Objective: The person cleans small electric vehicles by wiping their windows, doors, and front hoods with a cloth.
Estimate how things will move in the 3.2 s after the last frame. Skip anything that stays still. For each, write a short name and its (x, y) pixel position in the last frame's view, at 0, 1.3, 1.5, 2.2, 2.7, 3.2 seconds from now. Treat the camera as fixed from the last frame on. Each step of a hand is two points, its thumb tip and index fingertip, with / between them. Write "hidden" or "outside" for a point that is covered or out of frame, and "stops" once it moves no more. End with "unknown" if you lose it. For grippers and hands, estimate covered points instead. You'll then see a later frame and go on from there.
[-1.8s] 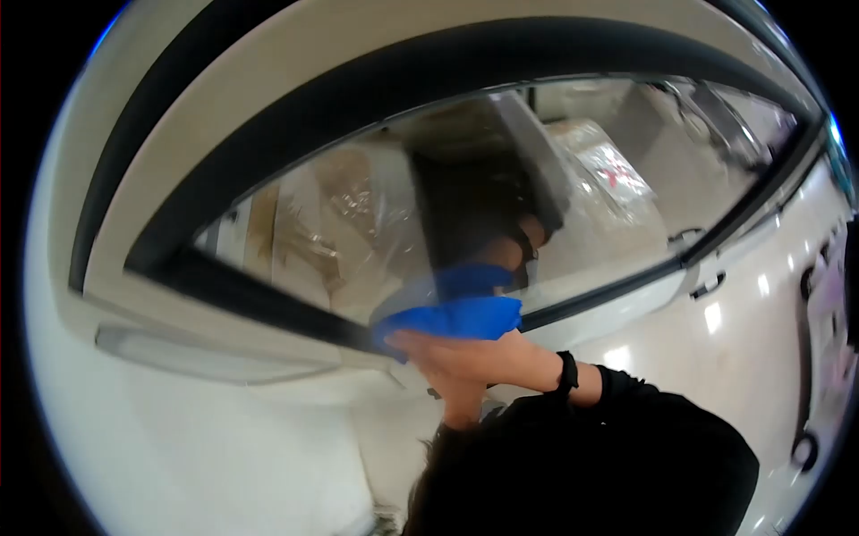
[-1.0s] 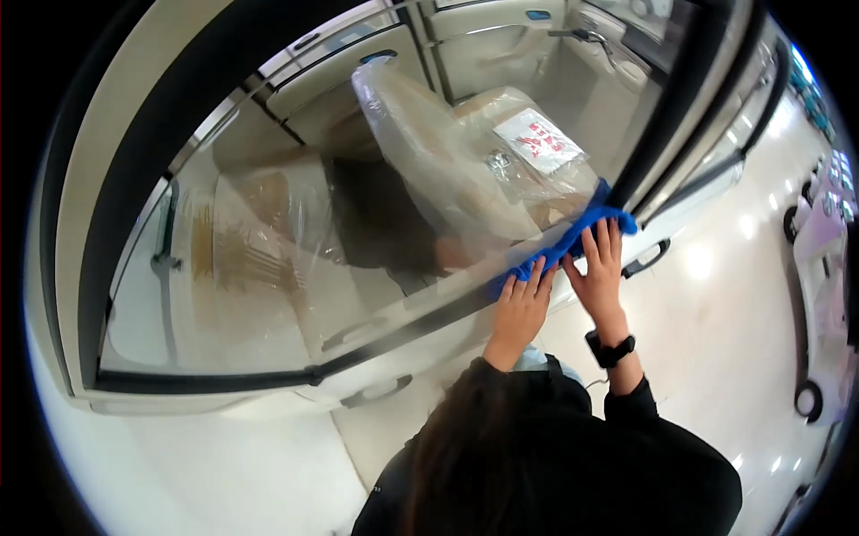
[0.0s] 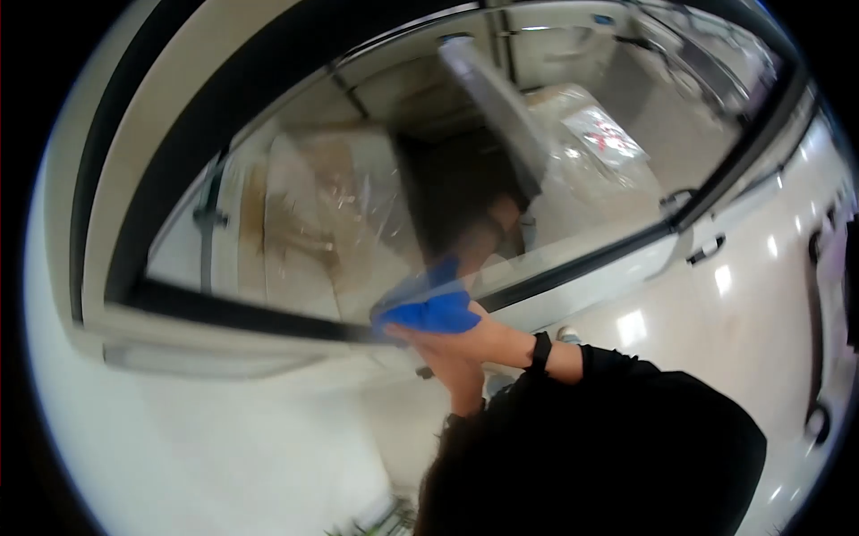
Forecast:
blue cleaning cloth: (427, 315) (597, 170) (462, 236) (293, 394) (224, 366) (204, 358)
left hand: (473, 318)/(417, 311) (567, 249)/(583, 214) (479, 300)/(449, 292) (334, 447)/(301, 433) (245, 409)/(222, 394) (223, 376)/(205, 377)
right hand: (423, 334)/(386, 324) (606, 197)/(612, 117) (463, 280)/(414, 229) (305, 379)/(266, 358) (238, 361)/(208, 349) (214, 357)/(183, 338)

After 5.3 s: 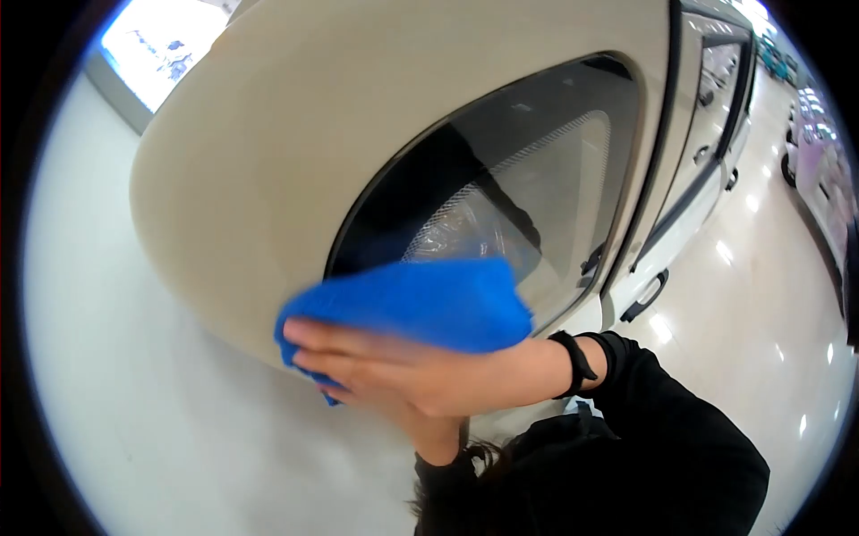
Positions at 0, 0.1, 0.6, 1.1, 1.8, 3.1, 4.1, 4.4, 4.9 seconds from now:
blue cleaning cloth: (409, 311) (398, 323) (572, 194) (523, 318) (492, 356) (425, 332) (551, 245) (541, 326) (540, 356)
left hand: (426, 354)/(359, 339) (426, 359)/(356, 350) (555, 265)/(561, 214) (493, 354)/(508, 328) (463, 387)/(472, 363) (421, 374)/(395, 366) (547, 283)/(524, 260) (511, 358)/(516, 340) (517, 379)/(529, 356)
right hand: (405, 335)/(336, 322) (434, 319)/(348, 308) (562, 219)/(563, 151) (514, 340)/(514, 308) (496, 369)/(482, 348) (410, 371)/(381, 353) (553, 264)/(552, 221) (554, 334)/(550, 310) (679, 410)/(699, 432)

